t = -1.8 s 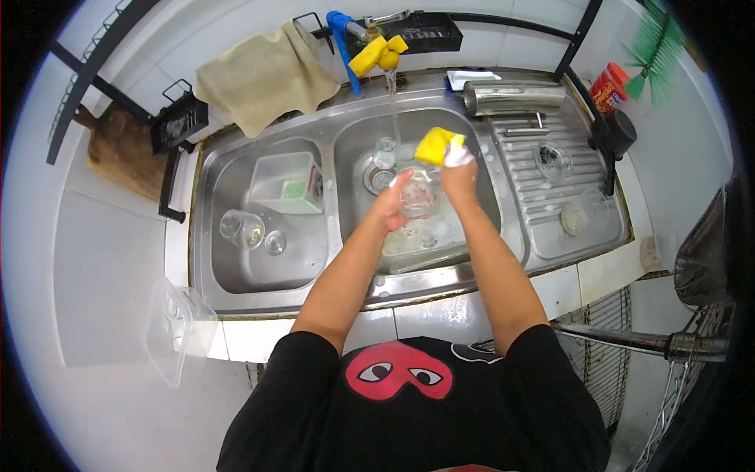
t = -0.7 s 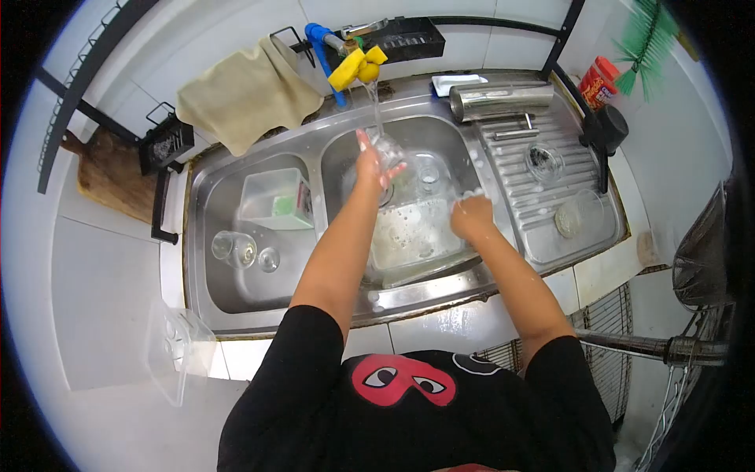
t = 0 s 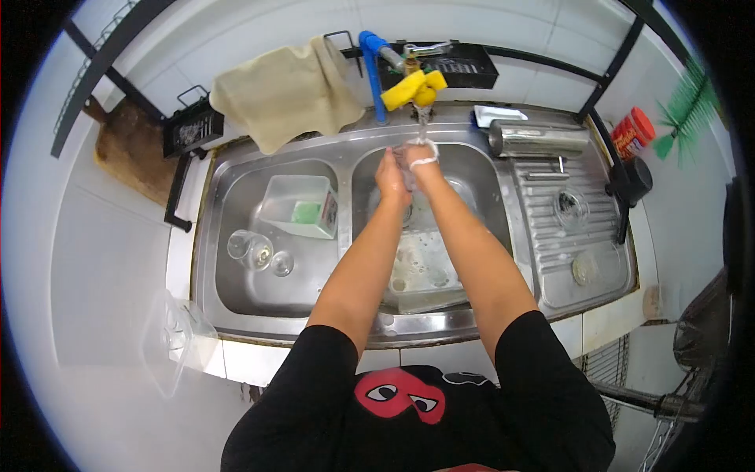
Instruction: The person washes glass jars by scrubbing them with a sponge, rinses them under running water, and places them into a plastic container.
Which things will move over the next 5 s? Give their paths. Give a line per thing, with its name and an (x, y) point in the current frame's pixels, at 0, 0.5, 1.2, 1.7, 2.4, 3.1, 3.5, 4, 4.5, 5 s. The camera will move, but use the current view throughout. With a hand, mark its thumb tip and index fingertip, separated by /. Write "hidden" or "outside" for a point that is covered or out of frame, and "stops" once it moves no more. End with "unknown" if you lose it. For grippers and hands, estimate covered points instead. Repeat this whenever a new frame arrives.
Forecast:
small glass jar: (407, 168) (414, 171) (411, 161) (424, 150) (420, 150) (422, 156) (415, 159) (404, 172) (128, 331) (154, 359)
small glass jar: (459, 213) (459, 213) (459, 213) (459, 213) (459, 213) (459, 213) (459, 213) (449, 215) (442, 216) (442, 212)
left hand: (386, 150)/(400, 148) (403, 155)/(419, 153) (388, 143)/(399, 143) (388, 166)/(401, 170) (406, 132)/(407, 130) (396, 155)/(414, 163) (411, 145)/(401, 140) (406, 202)/(395, 163) (145, 341)/(118, 312) (167, 372)/(148, 349)
right hand: (400, 141)/(403, 145) (415, 149)/(411, 147) (412, 146)/(418, 147) (413, 166)/(427, 143) (431, 135)/(425, 140) (417, 161)/(425, 139) (432, 148)/(424, 151) (430, 174)/(429, 170) (456, 218)/(460, 207) (454, 200)/(459, 195)

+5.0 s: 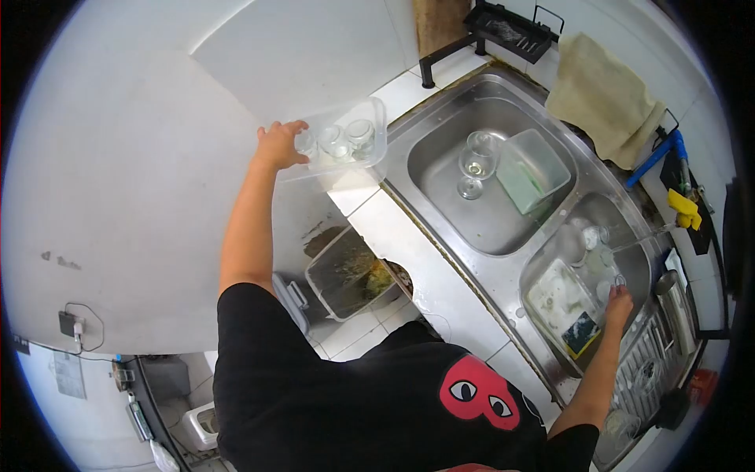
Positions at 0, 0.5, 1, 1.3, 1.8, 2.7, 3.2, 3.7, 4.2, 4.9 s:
small glass jar: (611, 288) (620, 249) (631, 251) (623, 253) (639, 248) (634, 244) (634, 241) (624, 229) (582, 214) (304, 145)
small glass jar: (599, 261) (599, 261) (599, 261) (599, 261) (599, 261) (599, 261) (599, 261) (596, 271) (612, 257) (608, 247)
left hand: (303, 162)/(305, 129) (309, 160)/(314, 125) (355, 112)/(362, 93) (555, 203)/(564, 198) (635, 231)/(631, 232) (628, 219)/(629, 234) (634, 223)/(630, 222) (613, 244)/(628, 217) (571, 237)/(590, 199) (307, 162)/(296, 133)
right hand: (614, 288)/(618, 288) (624, 257)/(630, 253) (623, 261)/(629, 258) (632, 247)/(625, 245) (645, 240)/(635, 242) (638, 244)/(643, 236) (640, 248)/(635, 246) (596, 271)/(599, 272) (621, 256)/(619, 254) (615, 238)/(621, 237)

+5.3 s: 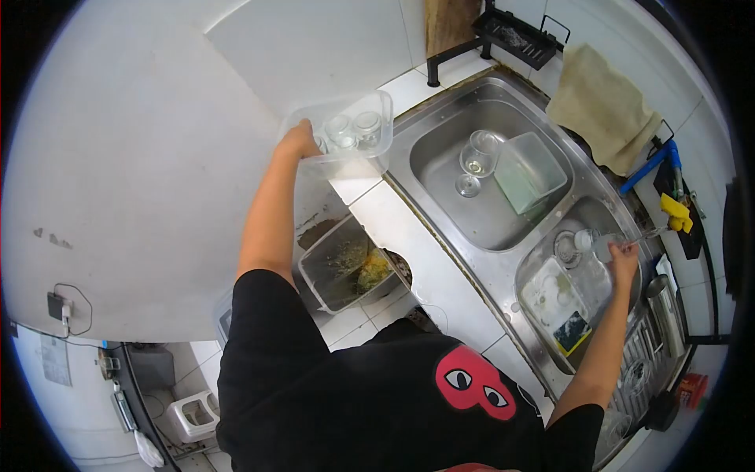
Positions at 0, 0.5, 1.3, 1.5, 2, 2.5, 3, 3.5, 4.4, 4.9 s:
small glass jar: (608, 248) (612, 254) (610, 251) (614, 247) (632, 253) (612, 242) (409, 79) (348, 118) (347, 127) hidden
small glass jar: (584, 240) (584, 240) (584, 240) (584, 240) (591, 245) (599, 251) (607, 258) (597, 257) (609, 252) (621, 246)
left hand: (322, 160)/(308, 131) (288, 142)/(277, 131) (334, 99)/(326, 87) (512, 147)/(518, 140) (629, 267)/(638, 236) (600, 243)/(618, 221) (418, 99)/(405, 57) (348, 136)/(352, 113) (357, 143)/(352, 128) (459, 115)/(458, 102)
right hand: (610, 244)/(622, 241) (614, 249)/(628, 248) (622, 246)/(625, 247) (629, 245)/(619, 235) (633, 256)/(618, 244) (581, 250)/(589, 246) (600, 262)/(605, 261) (604, 257)/(604, 255) (614, 245)/(627, 242) (617, 242)/(631, 242)

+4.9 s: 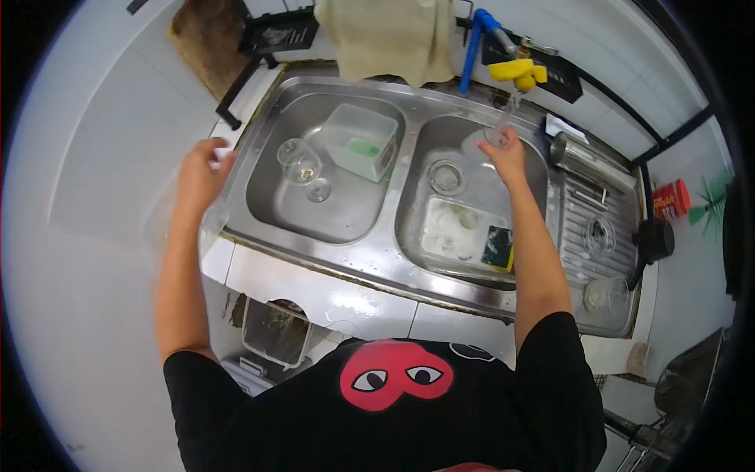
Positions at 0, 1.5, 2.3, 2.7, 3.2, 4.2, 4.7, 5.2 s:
yellow and green sponge: (499, 248) (499, 248) (494, 253) (491, 214) (400, 139) (372, 164) (366, 150) (476, 201)
small glass jar: (487, 143) (191, 213) (193, 200) (186, 194) hidden hidden hidden hidden
left hand: (235, 157)/(229, 146) (197, 200)/(179, 197) (203, 211)/(190, 202) (273, 178)/(270, 164) (378, 137)/(388, 126) (376, 174)/(378, 169) (356, 161)/(353, 152) (462, 194)/(480, 174)
right hand: (480, 142)/(497, 131) (504, 196)/(501, 196) (498, 266)/(489, 236) (495, 218)/(484, 194) (468, 188)/(460, 177) (507, 219)/(501, 209) (504, 230)/(499, 217) (496, 202)/(495, 173)

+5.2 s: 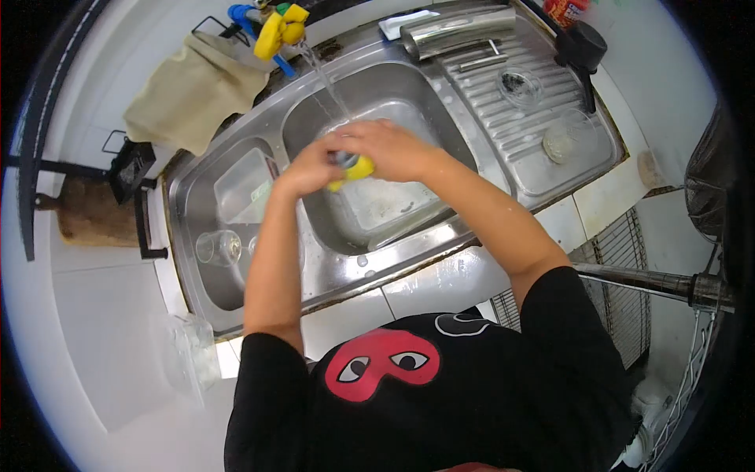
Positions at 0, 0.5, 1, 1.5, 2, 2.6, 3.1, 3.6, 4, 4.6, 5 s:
yellow and green sponge: (350, 168) (429, 115) (368, 150) (358, 170) (374, 144) (388, 105) (407, 133) (432, 112) (433, 113) (413, 130) (397, 134)
small glass jar: hidden (369, 180) (366, 178) (350, 171) (362, 164) (382, 159) (401, 170) hidden hidden hidden hidden
small glass jar: hidden hidden hidden hidden hidden hidden hidden hidden (413, 175) (397, 147) (373, 134)
left hand: (338, 171)/(342, 138) (375, 193)/(375, 186) (355, 150)/(373, 148) (344, 149)/(362, 141) (343, 136)/(356, 134) (362, 133)/(380, 125) (401, 153)/(404, 156) (411, 166)/(408, 146) (408, 166)/(405, 160) (394, 135)/(401, 131) (365, 121)/(385, 117)
right hand: (369, 152)/(341, 131) (428, 109)/(427, 108) (375, 168)/(369, 144) (371, 168)/(358, 160) (376, 153)/(373, 135) (366, 112)/(378, 107) (400, 138)/(405, 126) (420, 116)/(427, 102) (414, 111)/(422, 108) (406, 119)/(408, 120) (391, 143)/(388, 139)

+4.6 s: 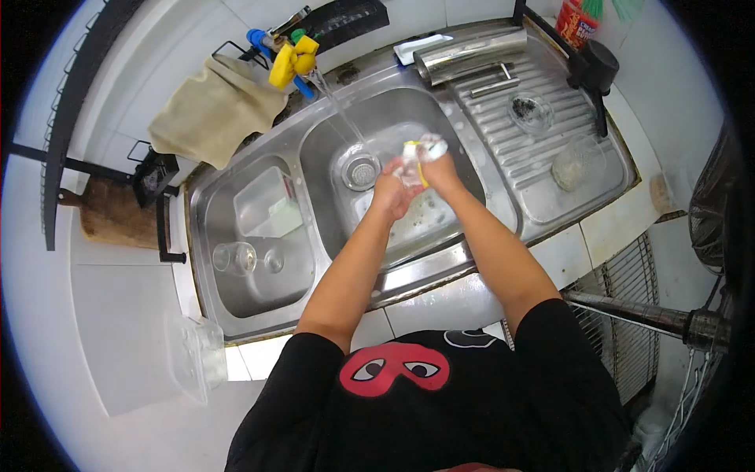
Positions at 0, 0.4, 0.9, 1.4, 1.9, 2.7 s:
yellow and green sponge: (422, 157) (404, 162) (402, 172) (426, 147) (420, 162) (392, 184)
small glass jar: (406, 173) (385, 159) (386, 165) (375, 144) stops
small glass jar: hidden hidden hidden hidden (406, 199) (371, 173)
left hand: (403, 161)/(411, 158) (377, 146)/(397, 143) (379, 151)/(385, 150) (420, 195)/(421, 181) (402, 176)/(407, 180) (355, 156)/(368, 152)
right hand: (416, 146)/(419, 146) (400, 169)/(398, 165) (399, 174)/(396, 165) (423, 149)/(427, 141) (414, 166)/(419, 156) (395, 184)/(392, 175)

